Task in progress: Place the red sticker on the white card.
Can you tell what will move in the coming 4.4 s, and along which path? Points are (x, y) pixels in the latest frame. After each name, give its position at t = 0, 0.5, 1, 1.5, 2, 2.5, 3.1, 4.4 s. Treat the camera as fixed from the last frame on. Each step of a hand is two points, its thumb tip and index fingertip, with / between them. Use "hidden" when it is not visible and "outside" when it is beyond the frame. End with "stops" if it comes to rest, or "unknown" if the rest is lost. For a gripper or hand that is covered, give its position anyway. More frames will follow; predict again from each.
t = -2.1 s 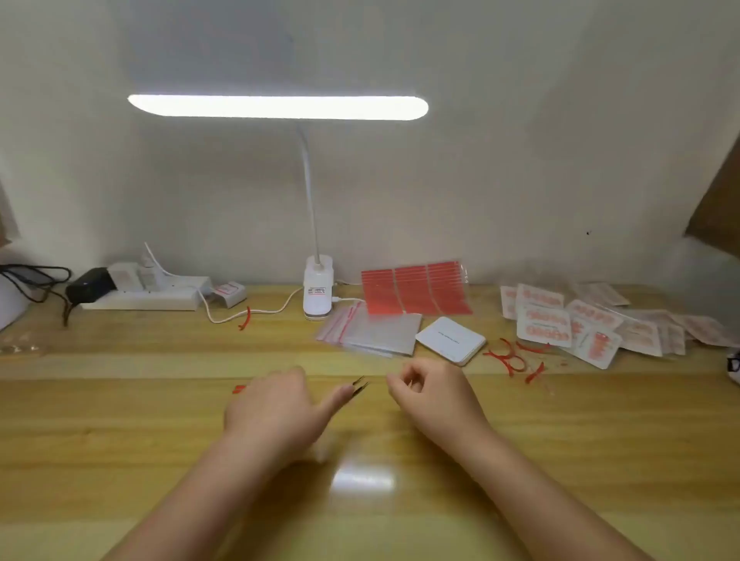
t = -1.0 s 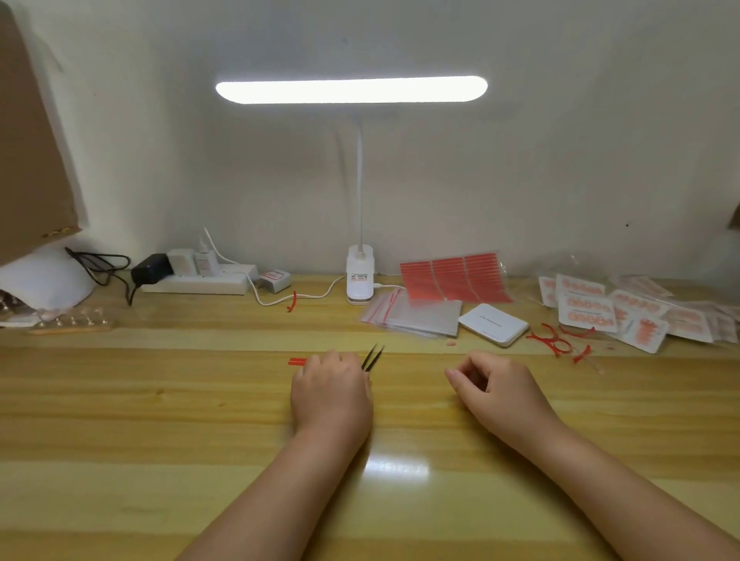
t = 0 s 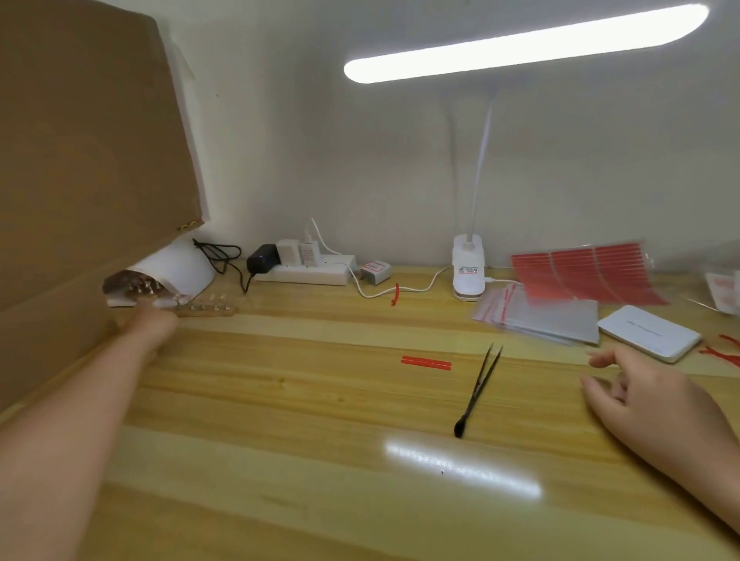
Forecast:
wooden nail tip stand: (202, 309) (218, 311) (464, 306) (561, 355) (572, 368) (595, 375) stops
white Handmade Nail card: (649, 331) (649, 331) (649, 331) (649, 330) (631, 301) (558, 306) (579, 347) (577, 419)
red sticker strip: (425, 365) (425, 365) (425, 365) (425, 365) (425, 365) hidden hidden (440, 300)
clear backing sheet with red strip: (427, 360) (427, 360) (427, 360) (427, 360) (427, 360) hidden hidden (444, 293)
left hand: (163, 324)/(155, 306) (206, 322)/(185, 291) (428, 312)/(404, 261) (517, 351)/(495, 292) (526, 335)/(504, 293) (528, 329)/(515, 305) (548, 317)/(547, 293) (423, 308)/(416, 274)
right hand: (583, 382)/(590, 368) (582, 386)/(587, 375) (655, 349)/(655, 328) (672, 350)/(662, 358) (667, 334)/(665, 318) (598, 353)/(609, 319) (617, 323)/(612, 283) (599, 372)/(594, 355)

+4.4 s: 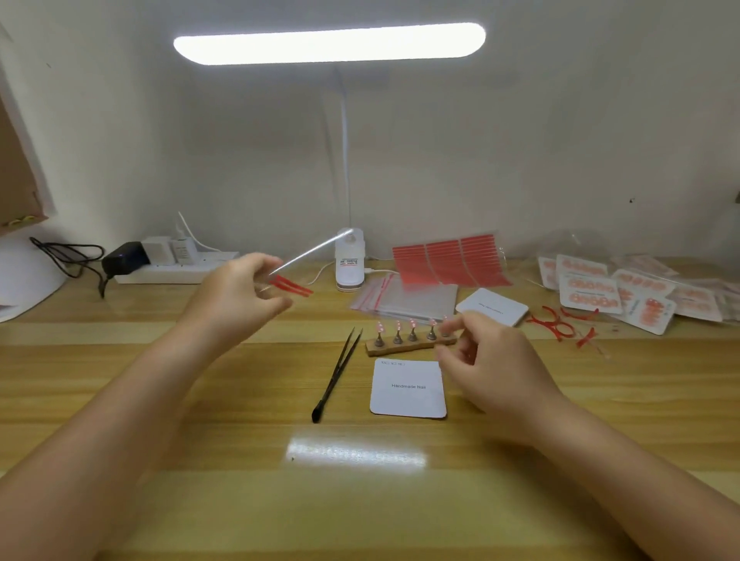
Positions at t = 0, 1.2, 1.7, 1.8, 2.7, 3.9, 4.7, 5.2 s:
white Handmade Nail card: (408, 387) (408, 387) (408, 387) (408, 387) (408, 387) (407, 390) (402, 303) (413, 295)
red sticker strip: (290, 289) (432, 321) (419, 294) (415, 299) (405, 319) (387, 319) (348, 267) (380, 252)
clear backing sheet with red strip: (295, 282) (420, 321) (269, 266) (269, 287) hidden hidden hidden hidden
left hand: (291, 300)/(284, 266) (421, 326)/(414, 287) (274, 252)/(234, 242) (282, 281)/(236, 271) (395, 316)/(392, 293) (383, 340)/(382, 292) (388, 283)/(334, 218) (366, 249)/(342, 210)
right hand: (439, 345)/(437, 330) (427, 299)/(426, 298) (442, 292)/(436, 291) (452, 309)/(434, 294) (435, 346)/(409, 329) (406, 427)/(428, 365) (430, 307)/(425, 287) (437, 295)/(436, 273)

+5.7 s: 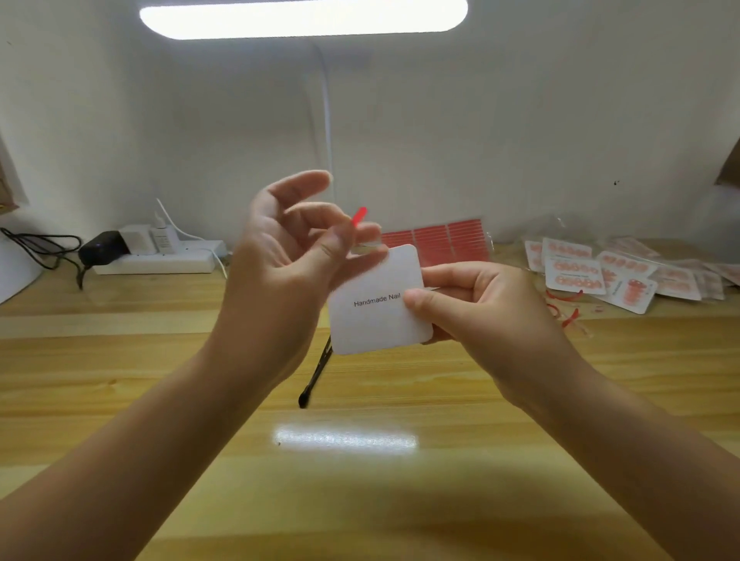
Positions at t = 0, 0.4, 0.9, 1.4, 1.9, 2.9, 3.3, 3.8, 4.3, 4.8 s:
white Handmade Nail card: (379, 300) (378, 295) (377, 302) (372, 300) (370, 297) (349, 301) (349, 305) (348, 302) (357, 318) (360, 296)
red sticker strip: (358, 216) (326, 207) (371, 261) (360, 247) (368, 263) (363, 275) (369, 278) (371, 275) (374, 283) (381, 271)
left hand: (353, 227)/(335, 181) (315, 211)/(300, 178) (366, 265)/(351, 232) (357, 249)/(331, 220) (362, 260)/(332, 230) (354, 273)/(334, 230) (360, 276)/(338, 235) (358, 278)/(333, 240) (373, 280)/(340, 244) (384, 267)/(335, 225)
right hand: (404, 295)/(401, 277) (405, 296)/(403, 282) (401, 296)/(394, 289) (403, 298)/(397, 272) (402, 289)/(387, 278) (384, 291)/(368, 282) (373, 300)/(362, 286) (375, 298)/(365, 284) (377, 286)/(374, 289) (396, 269)/(391, 278)

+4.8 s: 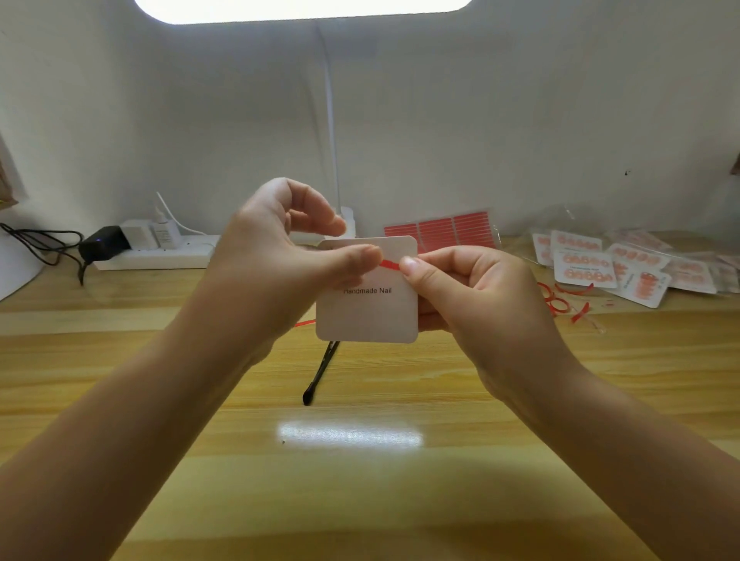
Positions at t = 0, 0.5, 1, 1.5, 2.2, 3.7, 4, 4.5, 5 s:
white Handmade Nail card: (367, 290) (380, 276) (373, 278) (373, 271) (375, 270) (387, 262) (389, 264) (418, 285) (416, 279)
red sticker strip: (388, 264) (382, 255) (380, 251) (380, 248) (381, 246) (393, 238) (397, 239) (424, 262) (418, 256)
left hand: (392, 259)/(340, 216) (347, 234)/(323, 203) (351, 240)/(314, 196) (344, 236)/(299, 202) (356, 235)/(302, 200) (333, 228)/(334, 193) (337, 230)/(345, 203) (373, 257)/(369, 222) (366, 254)/(359, 221)
right hand: (404, 262)/(398, 271) (421, 245)/(410, 258) (415, 252)/(407, 265) (415, 243)/(407, 252) (426, 241)/(402, 242) (440, 241)/(408, 237) (437, 239)/(411, 237) (409, 258)/(420, 245) (419, 257)/(407, 259)

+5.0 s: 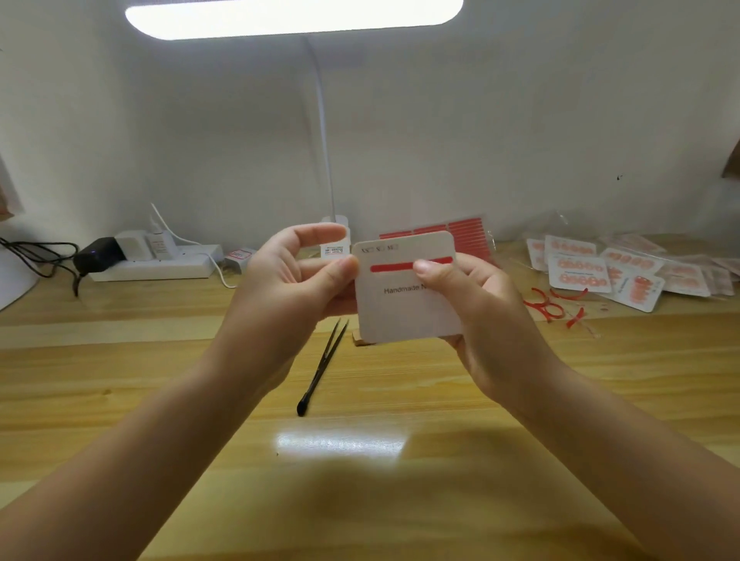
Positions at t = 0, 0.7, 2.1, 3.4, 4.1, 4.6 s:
white Handmade Nail card: (407, 288) (378, 337) (362, 367) (365, 364) (362, 365) (364, 371)
red sticker strip: (408, 265) (373, 314) (347, 348) (369, 337) (343, 346) (343, 349)
left hand: (355, 264)/(349, 231) (379, 316)/(375, 277) (378, 337)/(368, 290) (358, 320)/(350, 283) (373, 335)/(377, 290) (370, 335)/(372, 317)
right hand: (410, 267)/(398, 268) (385, 314)/(370, 324) (378, 349)/(361, 339) (374, 342)/(361, 336) (377, 347)/(356, 337) (377, 349)/(357, 340)

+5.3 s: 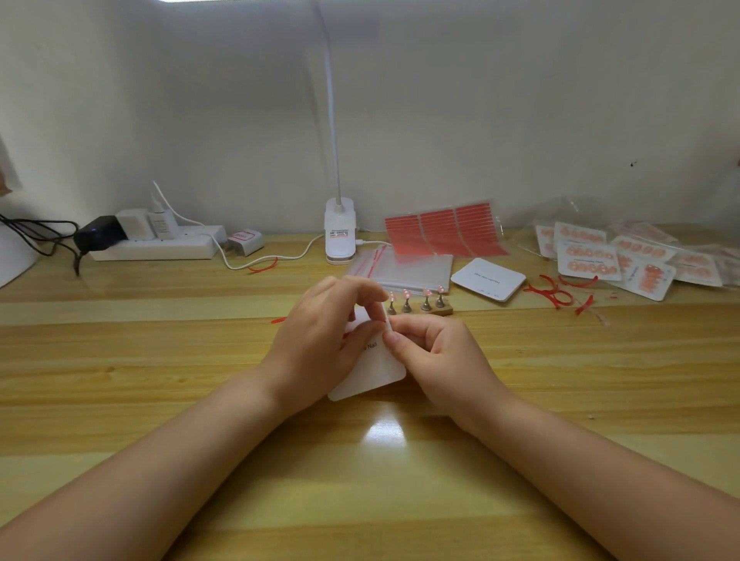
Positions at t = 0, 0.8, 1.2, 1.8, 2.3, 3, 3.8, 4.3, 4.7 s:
white Handmade Nail card: (371, 353) (379, 353) (382, 348) (376, 333) (389, 289) (395, 280) (393, 275) (397, 280) (413, 249)
red sticker strip: (348, 334) hidden hidden (350, 316) (275, 252) hidden hidden hidden hidden
left hand: (377, 320)/(380, 298) (377, 314)/(396, 293) (382, 310)/(394, 288) (378, 300)/(371, 277) (254, 238)/(242, 224) (337, 253)/(353, 255) (344, 254)/(367, 248) (343, 254)/(368, 259) (361, 256)/(369, 328)
right hand: (386, 331)/(367, 321) (388, 325)/(367, 321) (393, 322)/(372, 318) (394, 320)/(379, 317) (420, 286)/(409, 279) (422, 273)/(417, 269) (423, 267)/(412, 258) (424, 272)/(428, 236) (444, 243)/(452, 207)

